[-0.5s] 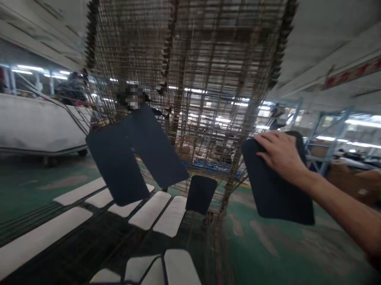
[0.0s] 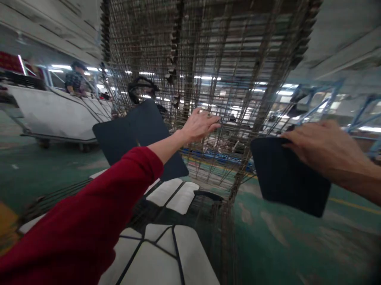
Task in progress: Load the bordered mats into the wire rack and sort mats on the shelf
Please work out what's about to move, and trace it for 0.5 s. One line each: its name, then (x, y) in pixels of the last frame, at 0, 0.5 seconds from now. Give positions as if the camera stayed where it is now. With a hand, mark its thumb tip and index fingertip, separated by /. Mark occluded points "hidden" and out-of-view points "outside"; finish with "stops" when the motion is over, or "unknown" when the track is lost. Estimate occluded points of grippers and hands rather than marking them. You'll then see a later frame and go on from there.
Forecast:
hinged wire rack shelf: (190, 107) (188, 114)
right hand: (286, 147)/(284, 149) outside/(182, 268)

